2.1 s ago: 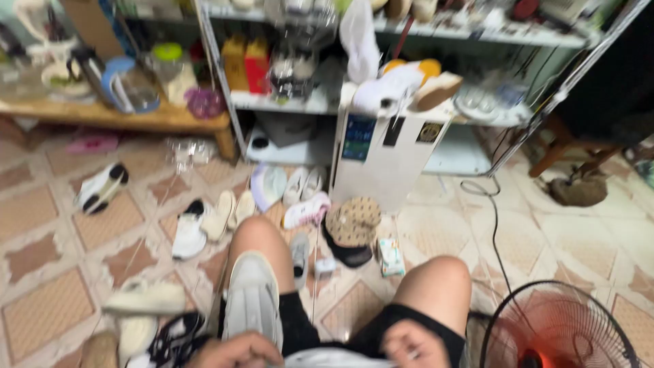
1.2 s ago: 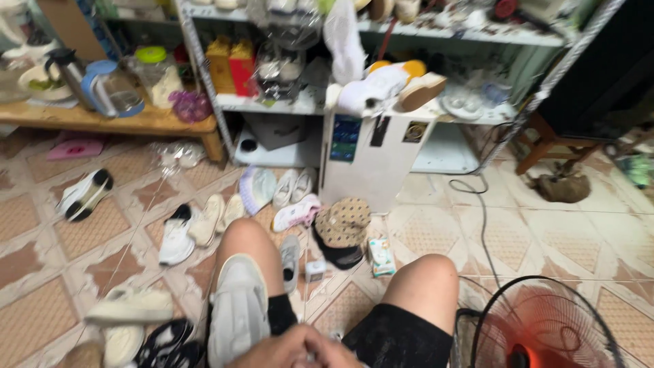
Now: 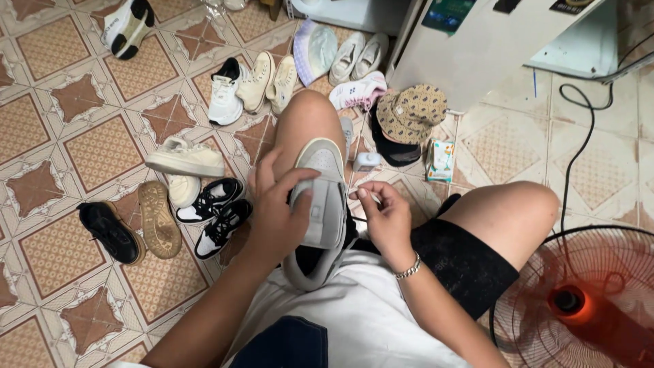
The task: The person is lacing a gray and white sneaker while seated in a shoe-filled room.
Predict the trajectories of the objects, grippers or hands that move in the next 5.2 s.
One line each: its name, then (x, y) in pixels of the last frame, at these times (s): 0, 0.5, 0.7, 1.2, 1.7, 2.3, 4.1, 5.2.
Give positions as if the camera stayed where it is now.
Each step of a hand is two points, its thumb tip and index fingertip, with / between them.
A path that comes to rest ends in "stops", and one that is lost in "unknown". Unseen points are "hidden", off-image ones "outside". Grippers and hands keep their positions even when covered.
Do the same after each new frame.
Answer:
light gray shoelace: (354, 196) (346, 189) (346, 188) (350, 192) (350, 185) (351, 188) hidden (450, 224)
left hand: (301, 200)/(310, 165) (347, 196)/(333, 188) (339, 192)/(334, 188) (338, 194)/(339, 189) (341, 192)/(343, 187) (342, 192)/(343, 190) (314, 173)/(312, 131) (305, 199)/(318, 138)

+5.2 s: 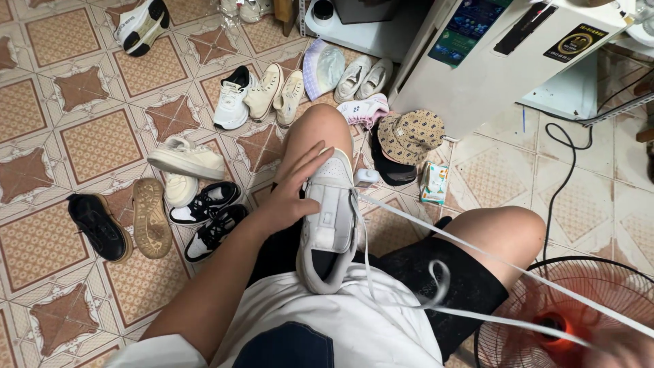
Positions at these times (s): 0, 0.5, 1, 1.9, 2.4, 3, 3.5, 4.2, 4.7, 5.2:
light gray shoelace: (450, 245) (441, 271) (432, 297) (349, 216) (314, 180) (323, 183) (329, 181) (323, 189) (381, 251) (432, 267)
left hand: (315, 208)/(333, 151) (314, 207)/(329, 153) (334, 223)/(310, 181) (291, 212)/(299, 203) (301, 187)/(301, 183) (311, 187)/(310, 182) (320, 193)/(318, 187) (322, 199)/(320, 183) (313, 199)/(315, 192) (308, 200)/(320, 187)

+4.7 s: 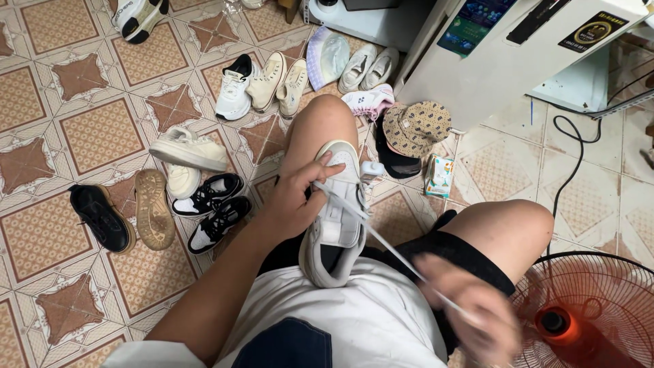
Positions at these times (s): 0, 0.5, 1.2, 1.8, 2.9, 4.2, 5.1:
light gray shoelace: (386, 245) (437, 260) (350, 192) (357, 218) (436, 236) (315, 137) (325, 191)
left hand: (317, 192)/(318, 185) (312, 193)/(324, 180) (350, 193)/(339, 187) (340, 192)/(326, 191) (370, 195)/(354, 213) outside (328, 236)/(348, 216)
right hand: (467, 305)/(460, 309) (610, 324)/(603, 304) (354, 209)/(366, 218) (367, 296)/(388, 307) (498, 278)/(480, 294) outside (340, 230)/(353, 213)

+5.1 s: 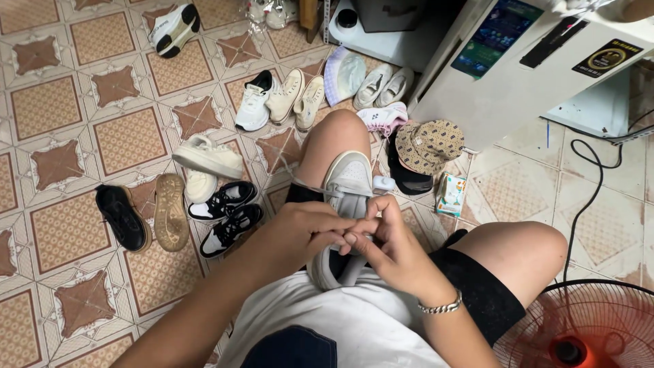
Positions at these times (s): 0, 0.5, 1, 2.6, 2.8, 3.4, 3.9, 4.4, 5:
gray and white sneaker: (343, 210) (342, 223) (341, 218) (337, 217) (339, 217) (337, 216) (345, 215) (340, 216) (356, 204)
light gray shoelace: (342, 196) (327, 190) (339, 186) (425, 249) (431, 249) (341, 203) (353, 214) (342, 224) (345, 199)
left hand: (343, 240)/(364, 222) (317, 199)/(321, 194) (331, 190)/(333, 184) (320, 201)/(335, 192) (328, 206)/(329, 196) (322, 203)/(323, 198) (337, 211)/(339, 202) (328, 205)/(320, 184) (367, 242)/(374, 234)
right hand: (355, 235)/(369, 220) (338, 189)/(343, 172) (364, 198)/(352, 200) unknown

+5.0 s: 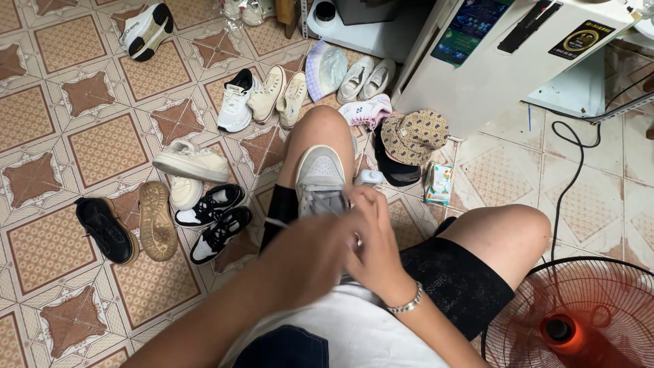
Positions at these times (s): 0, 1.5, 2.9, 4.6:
gray and white sneaker: (321, 196) (321, 196) (327, 214) (320, 225)
light gray shoelace: (325, 199) (325, 191) (330, 205) (415, 247)
left hand: (349, 241)/(355, 233) (263, 112)/(265, 134) (308, 224)/(311, 225) (349, 184)/(371, 164)
right hand: (338, 223)/(366, 176) (428, 266)/(419, 267) (344, 215)/(369, 187) (596, 314)/(604, 299)

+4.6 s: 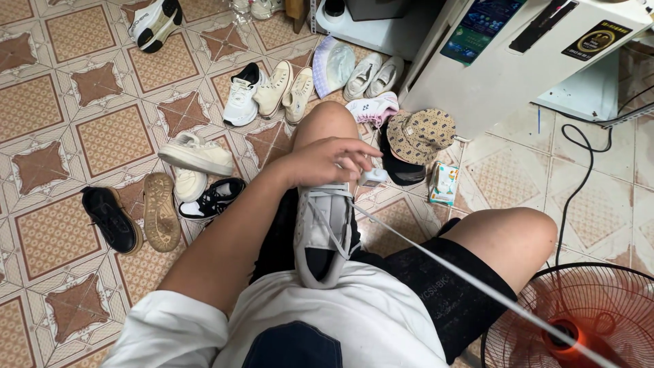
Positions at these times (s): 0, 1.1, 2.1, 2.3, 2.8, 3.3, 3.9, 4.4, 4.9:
gray and white sneaker: (324, 223) (320, 214) (303, 207) (303, 207) (303, 207) (298, 209) (311, 195) (310, 184) (309, 175)
light gray shoelace: (419, 248) (327, 206) (418, 222) (414, 214) (319, 196) (308, 183) (312, 180) hidden hidden
left hand: (355, 182)/(379, 163) (333, 147)/(342, 153) (258, 146)/(271, 131) (277, 167)/(287, 161) (318, 265)/(330, 252) (295, 188)/(297, 182) (303, 185)/(304, 183) unknown
right hand: (603, 325)/(611, 309) (340, 241)/(357, 253) (595, 307)/(591, 297) (548, 257)/(555, 247) (349, 260)/(365, 244) (335, 206)/(316, 207) (318, 201)/(320, 189) unknown

